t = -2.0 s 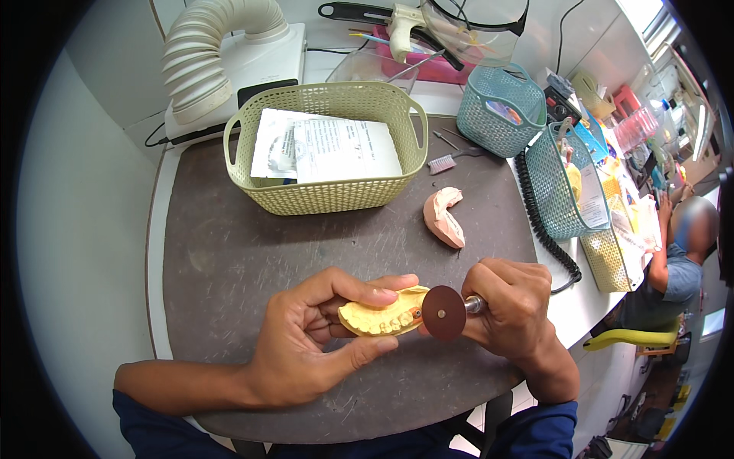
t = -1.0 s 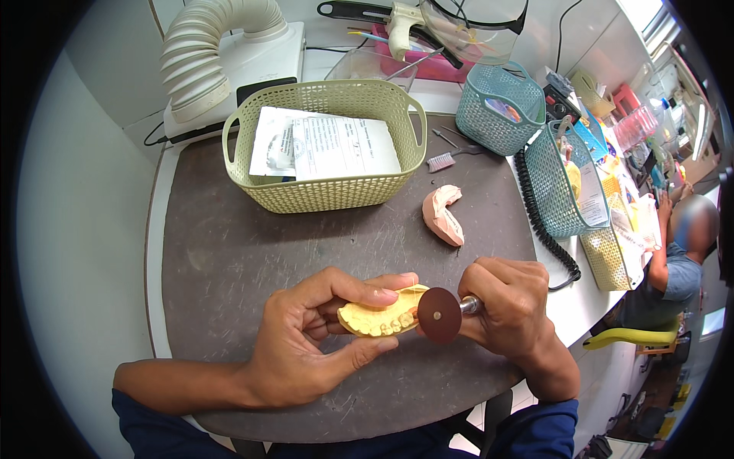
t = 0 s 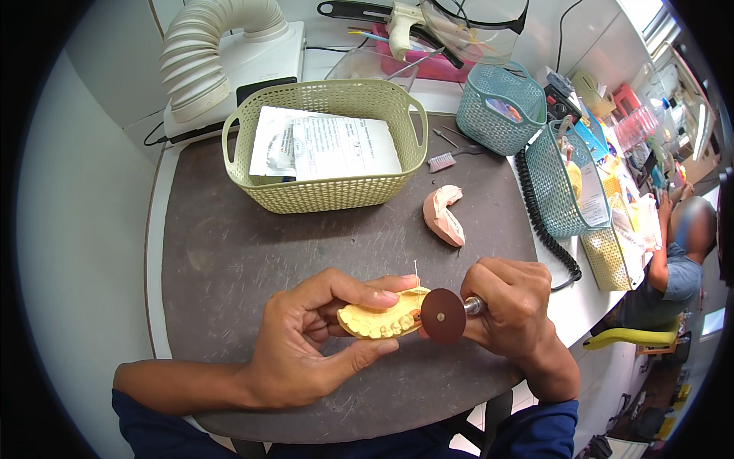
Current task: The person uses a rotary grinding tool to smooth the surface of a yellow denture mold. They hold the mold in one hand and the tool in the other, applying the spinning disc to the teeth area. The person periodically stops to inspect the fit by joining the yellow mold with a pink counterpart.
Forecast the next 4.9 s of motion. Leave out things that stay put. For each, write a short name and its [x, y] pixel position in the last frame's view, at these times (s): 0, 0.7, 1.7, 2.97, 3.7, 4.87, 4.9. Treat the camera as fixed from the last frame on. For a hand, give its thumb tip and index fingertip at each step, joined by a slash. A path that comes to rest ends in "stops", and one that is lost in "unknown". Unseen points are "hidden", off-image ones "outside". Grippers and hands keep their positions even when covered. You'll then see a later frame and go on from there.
left hand: [392, 350]/[391, 305] [395, 348]/[387, 300] [394, 360]/[390, 328] unknown

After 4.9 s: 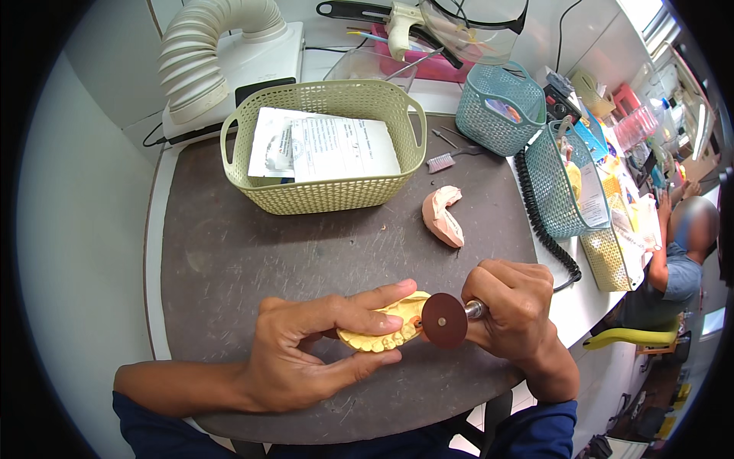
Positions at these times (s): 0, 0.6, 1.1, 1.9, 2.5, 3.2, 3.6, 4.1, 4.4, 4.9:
yellow dental mold: [387, 332] [387, 332] [387, 332] [389, 332] [389, 330] [387, 330] [387, 330] [390, 330] [366, 274] [371, 267]
rotary grinding tool with disc: [476, 309] [476, 310] [476, 309] [476, 308] [478, 306] [477, 308] [478, 307] [474, 311] [522, 246] [480, 171]
left hand: [394, 363]/[393, 333] [393, 364]/[394, 334] [393, 363]/[393, 334] [394, 359]/[398, 330] [395, 359]/[399, 329] [394, 358]/[398, 328] [396, 360]/[395, 328] [393, 360]/[397, 330] [368, 289]/[358, 233] [365, 271]/[369, 215]

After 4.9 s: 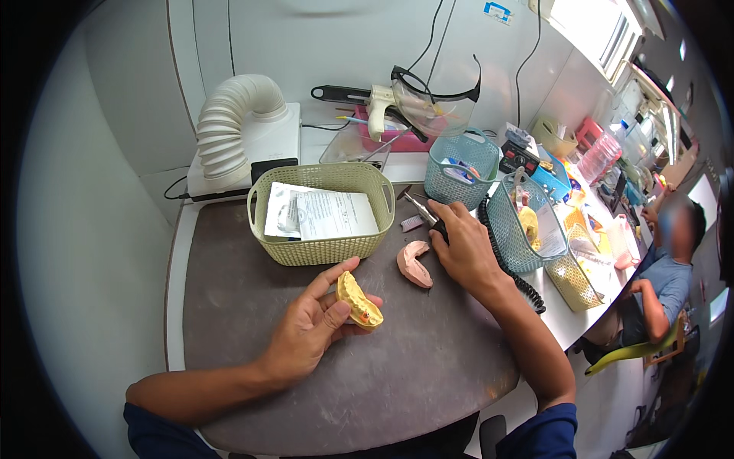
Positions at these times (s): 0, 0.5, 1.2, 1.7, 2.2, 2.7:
pink dental mold: [411, 265] [411, 265] [394, 293] [388, 300] stops
left hand: [353, 302]/[356, 265] [354, 308]/[349, 264] [363, 315]/[364, 281] [365, 319]/[367, 283] [368, 325]/[365, 285] [370, 330]/[369, 294]
right hand: [438, 232]/[437, 203] [433, 241]/[433, 211] [395, 330]/[398, 264] [390, 339]/[392, 272] [390, 341]/[392, 269] [392, 345]/[394, 266]

